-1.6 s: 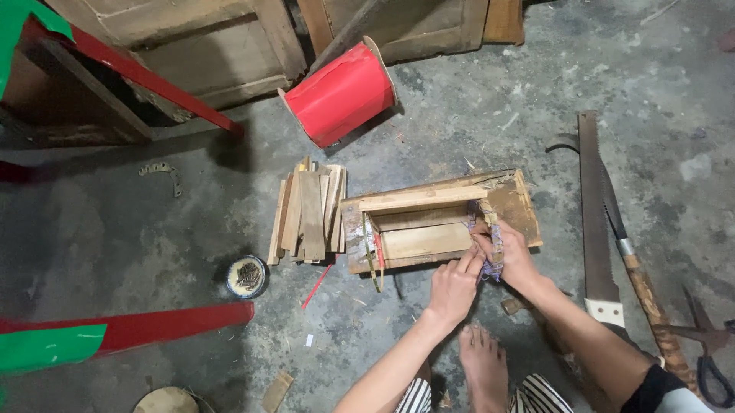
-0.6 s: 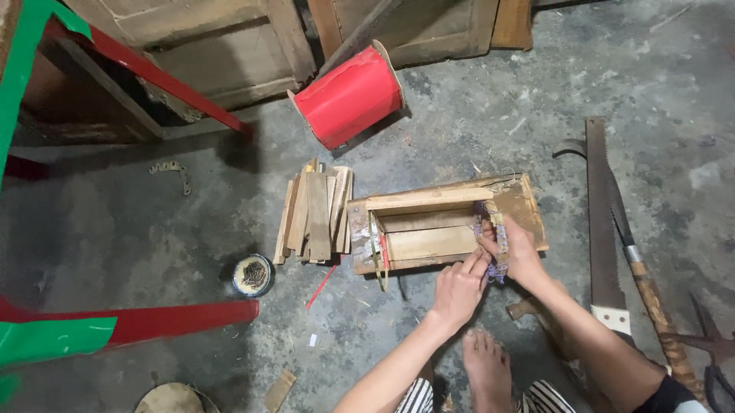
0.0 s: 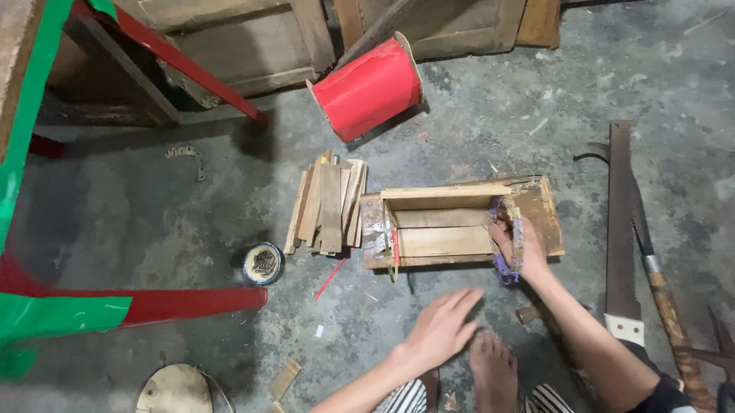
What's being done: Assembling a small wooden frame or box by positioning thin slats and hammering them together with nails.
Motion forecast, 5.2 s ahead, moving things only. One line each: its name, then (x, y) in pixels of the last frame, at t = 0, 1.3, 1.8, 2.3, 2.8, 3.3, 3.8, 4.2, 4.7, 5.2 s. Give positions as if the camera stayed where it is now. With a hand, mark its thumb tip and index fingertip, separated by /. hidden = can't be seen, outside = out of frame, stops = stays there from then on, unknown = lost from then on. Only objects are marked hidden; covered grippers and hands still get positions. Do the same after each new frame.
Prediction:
wooden slat frame with hoop ends: (446, 227) (446, 224) (447, 227) (449, 227) (458, 207) stops
claw hammer with wooden handle: (548, 328) (548, 328) (548, 328) (548, 328) (548, 328) (548, 328) (548, 328) (548, 328) (564, 333) (478, 277)
left hand: (479, 321)/(483, 291) (381, 227)/(386, 224) (384, 223)/(388, 220) (384, 226)/(386, 221) (397, 216)/(398, 211) (393, 217)/(397, 210) (391, 213)/(396, 205) (409, 216)/(397, 220) (396, 221)/(405, 205) (394, 211)/(395, 202)
right hand: (491, 226)/(502, 235) (493, 231)/(500, 231) (492, 232)/(499, 234) (496, 232)/(502, 228) (504, 204)/(508, 191) (505, 210)/(513, 203) (583, 262)/(577, 251) (564, 358)/(576, 342) (564, 364)/(575, 363) (488, 311)/(492, 296)

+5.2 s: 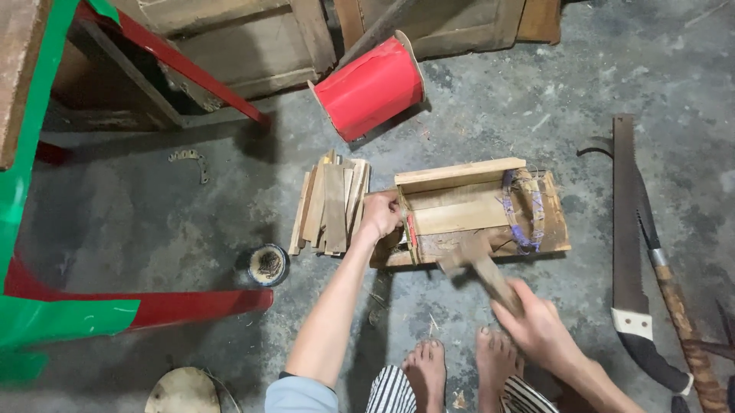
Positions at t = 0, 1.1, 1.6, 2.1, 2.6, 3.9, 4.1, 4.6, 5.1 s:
claw hammer with wooden handle: (486, 272) (423, 238) (423, 239) (424, 238) (424, 238) (476, 271) (475, 265) (469, 277) (455, 242)
right hand: (495, 307)/(498, 292) (430, 269)/(435, 244) (432, 270)/(436, 249) (433, 269)/(435, 254) (433, 269)/(435, 258) (480, 304)/(483, 288) (476, 297)/(477, 280) (476, 311)/(478, 292) (460, 278)/(465, 248)

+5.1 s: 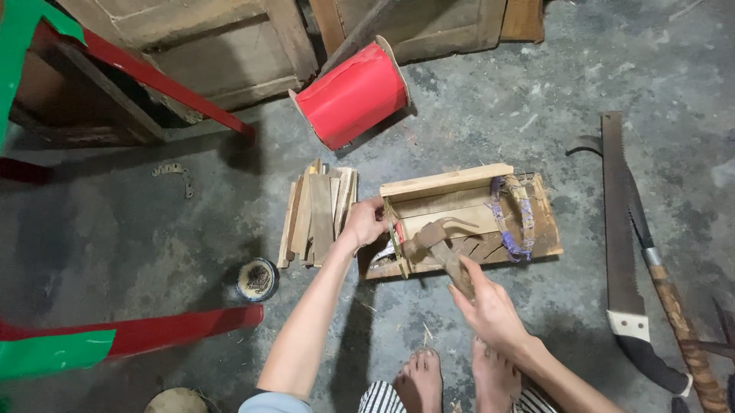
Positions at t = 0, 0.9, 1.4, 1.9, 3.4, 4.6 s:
claw hammer with wooden handle: (446, 255) (418, 255) (417, 255) (417, 254) (436, 255) (453, 253)
right hand: (453, 290)/(457, 258) (425, 286)/(428, 249) (425, 285)/(429, 250) (426, 285)/(429, 250) (440, 286)/(448, 254) (448, 283)/(461, 260)

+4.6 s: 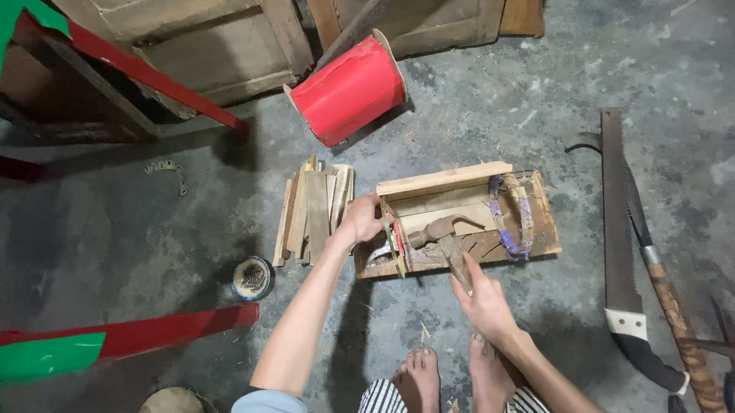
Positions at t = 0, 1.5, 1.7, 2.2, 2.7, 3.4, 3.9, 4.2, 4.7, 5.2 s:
claw hammer with wooden handle: (452, 251) (412, 251) (412, 252) (414, 249) (415, 248) (412, 254) (412, 253) (418, 250) (415, 251) (411, 254)
left hand: (396, 218)/(388, 212) (385, 221)/(381, 217) (387, 220)/(382, 216) (385, 221)/(379, 212) (387, 219)/(377, 205) (392, 222)/(377, 212) (395, 220)/(380, 212) (387, 222)/(380, 217) stops
right hand: (447, 282)/(461, 258) (420, 282)/(421, 245) (423, 283)/(424, 250) (427, 281)/(426, 234) (431, 280)/(429, 237) (426, 285)/(425, 246) (427, 285)/(426, 245) (426, 283)/(428, 255) (427, 283)/(425, 251) (426, 283)/(422, 251)

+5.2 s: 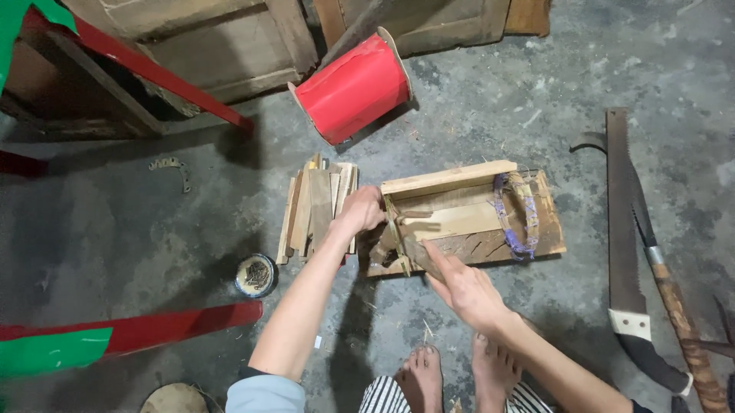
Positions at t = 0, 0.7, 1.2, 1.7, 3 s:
claw hammer with wooden handle: (413, 249) (413, 250) (453, 266) (556, 342) (573, 347)
left hand: (384, 217)/(378, 213) (388, 220)/(379, 212) (394, 218)/(384, 202) (392, 217)/(394, 213) (388, 202)/(392, 201)
right hand: (428, 279)/(424, 247) (429, 282)/(426, 247) (467, 302)/(459, 268) (555, 369)/(562, 331) (496, 185)/(500, 180)

